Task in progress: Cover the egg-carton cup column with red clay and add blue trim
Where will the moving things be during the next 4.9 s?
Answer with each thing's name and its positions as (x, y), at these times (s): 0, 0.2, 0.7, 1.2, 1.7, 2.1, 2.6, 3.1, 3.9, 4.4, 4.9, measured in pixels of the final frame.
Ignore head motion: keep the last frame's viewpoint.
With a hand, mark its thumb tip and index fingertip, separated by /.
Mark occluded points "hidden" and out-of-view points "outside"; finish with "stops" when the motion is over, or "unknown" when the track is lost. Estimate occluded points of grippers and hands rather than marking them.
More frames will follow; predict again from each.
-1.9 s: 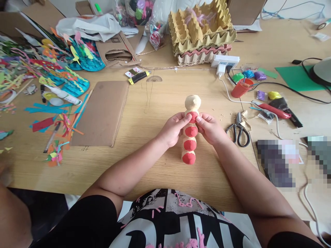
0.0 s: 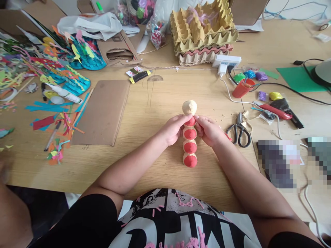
left hand: (193, 112)/(194, 121) (193, 112)/(195, 121) (196, 118)/(191, 122) (196, 121)/(188, 123) (195, 119)/(192, 119) (191, 112)/(195, 120) (192, 115)/(192, 121) (192, 116)/(192, 122) (187, 110)/(191, 119) stops
right hand: (193, 111)/(201, 126) (200, 108)/(204, 123) (201, 108)/(205, 122) (197, 108)/(204, 123) (200, 106)/(205, 123) (199, 111)/(205, 125) (197, 112)/(206, 126) (194, 115)/(204, 127) (196, 118)/(199, 126) (197, 118)/(199, 126) (199, 115)/(203, 127)

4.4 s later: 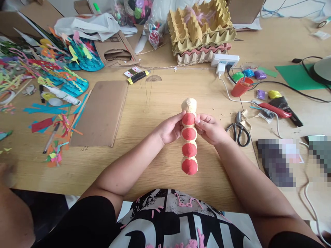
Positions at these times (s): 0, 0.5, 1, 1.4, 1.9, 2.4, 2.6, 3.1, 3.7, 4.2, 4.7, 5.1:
left hand: (185, 109)/(191, 118) (185, 109)/(191, 118) (190, 112)/(192, 112) (194, 121)/(182, 99) (191, 113)/(186, 102) (190, 116)/(190, 117) (190, 114)/(191, 119) (189, 114)/(192, 122) (192, 117)/(191, 122) stops
right hand: (195, 118)/(198, 126) (197, 115)/(201, 127) (198, 115)/(200, 122) (198, 114)/(199, 122) (200, 114)/(204, 122) (194, 123)/(196, 121) (191, 123)/(196, 123) (196, 119)/(198, 126) (190, 117)/(192, 124) (190, 115)/(191, 122) stops

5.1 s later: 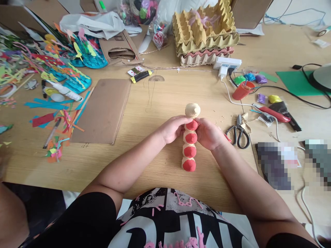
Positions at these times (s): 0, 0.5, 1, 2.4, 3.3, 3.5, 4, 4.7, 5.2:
egg-carton cup column with red clay: (190, 137) (190, 137) (187, 137) (190, 131) (189, 130) (190, 131) stops
left hand: (193, 117)/(192, 122) (193, 116)/(193, 122) (190, 117)/(191, 123) (191, 111)/(191, 119) (195, 120)/(191, 120) (196, 119)/(191, 120) (196, 121)/(193, 120) (192, 116)/(191, 122) (191, 115)/(193, 121)
right hand: (192, 116)/(191, 123) (191, 117)/(188, 123) (190, 118)/(190, 125) (198, 116)/(202, 126) (192, 121)/(194, 125) (192, 121)/(196, 126) (193, 122)/(198, 126) (201, 116)/(206, 127) (200, 117)/(205, 127)

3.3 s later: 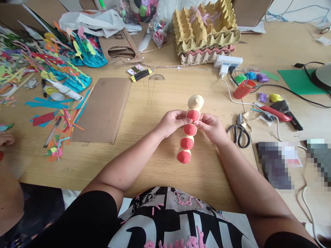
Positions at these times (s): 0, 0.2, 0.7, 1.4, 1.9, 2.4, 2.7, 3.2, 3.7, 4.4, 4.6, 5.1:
left hand: (196, 119)/(191, 119) (197, 118)/(192, 119) (196, 120)/(193, 119) (193, 115)/(192, 121) (191, 114)/(194, 120) (193, 114)/(193, 122) (191, 114)/(195, 122) (190, 116)/(190, 120) (190, 111)/(193, 121) (190, 108)/(194, 116) (193, 112)/(195, 117) (197, 117)/(194, 114)
right hand: (192, 120)/(194, 124) (192, 120)/(196, 125) (193, 121)/(199, 125) (201, 115)/(206, 126) (200, 116)/(205, 126) (195, 114)/(203, 125) (195, 113)/(200, 125) (193, 116)/(193, 126) (195, 115)/(197, 124) (198, 115)/(200, 124) (201, 113)/(202, 123) (194, 118)/(195, 122)

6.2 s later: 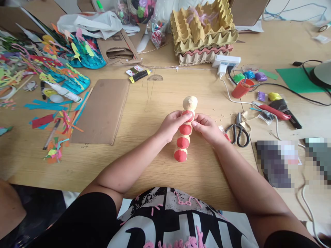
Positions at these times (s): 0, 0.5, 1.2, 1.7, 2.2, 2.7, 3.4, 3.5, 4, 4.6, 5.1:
egg-carton cup column with red clay: (185, 129) (188, 130) (187, 143) (188, 147) stops
small plastic bag of red clay: (225, 134) hidden hidden hidden hidden (220, 135) (200, 121) stops
left hand: (194, 112)/(189, 119) (187, 107)/(185, 109) (190, 115)/(191, 112) (191, 117)/(191, 108) (192, 116)/(192, 113) (183, 106)/(181, 107) (195, 117)/(192, 118) (195, 117)/(192, 119) (195, 118)/(194, 121) (195, 123)/(192, 128) (192, 117)/(193, 119)
right hand: (190, 122)/(190, 123) (202, 106)/(197, 125) (206, 102)/(197, 117) (225, 98)/(202, 101) (203, 106)/(196, 107) (215, 132)/(226, 136) (193, 125)/(196, 113) (194, 125)/(197, 112) (195, 123)/(197, 118) (195, 122)/(198, 128) (200, 122)/(198, 127)

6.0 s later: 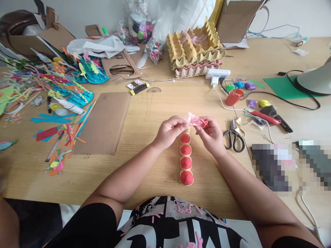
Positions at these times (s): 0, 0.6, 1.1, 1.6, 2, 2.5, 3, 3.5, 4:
small piece of red clay: hidden hidden hidden hidden (177, 114) (178, 116) (182, 118) (183, 121) (184, 125)
left hand: (189, 123)/(188, 127) (190, 128)/(192, 127) (190, 129)/(191, 125) (191, 128)/(190, 129) (180, 110)/(177, 115) (189, 124)/(179, 117) (190, 126)/(184, 119) (189, 128)/(186, 122) (189, 128)/(185, 124)
right hand: (195, 126)/(197, 120) (195, 129)/(194, 128) (194, 129)/(197, 127) (194, 129)/(198, 128) (202, 120)/(206, 122) (193, 125)/(193, 119) (192, 124)/(191, 123) (191, 126)/(190, 119) (196, 123)/(195, 123)

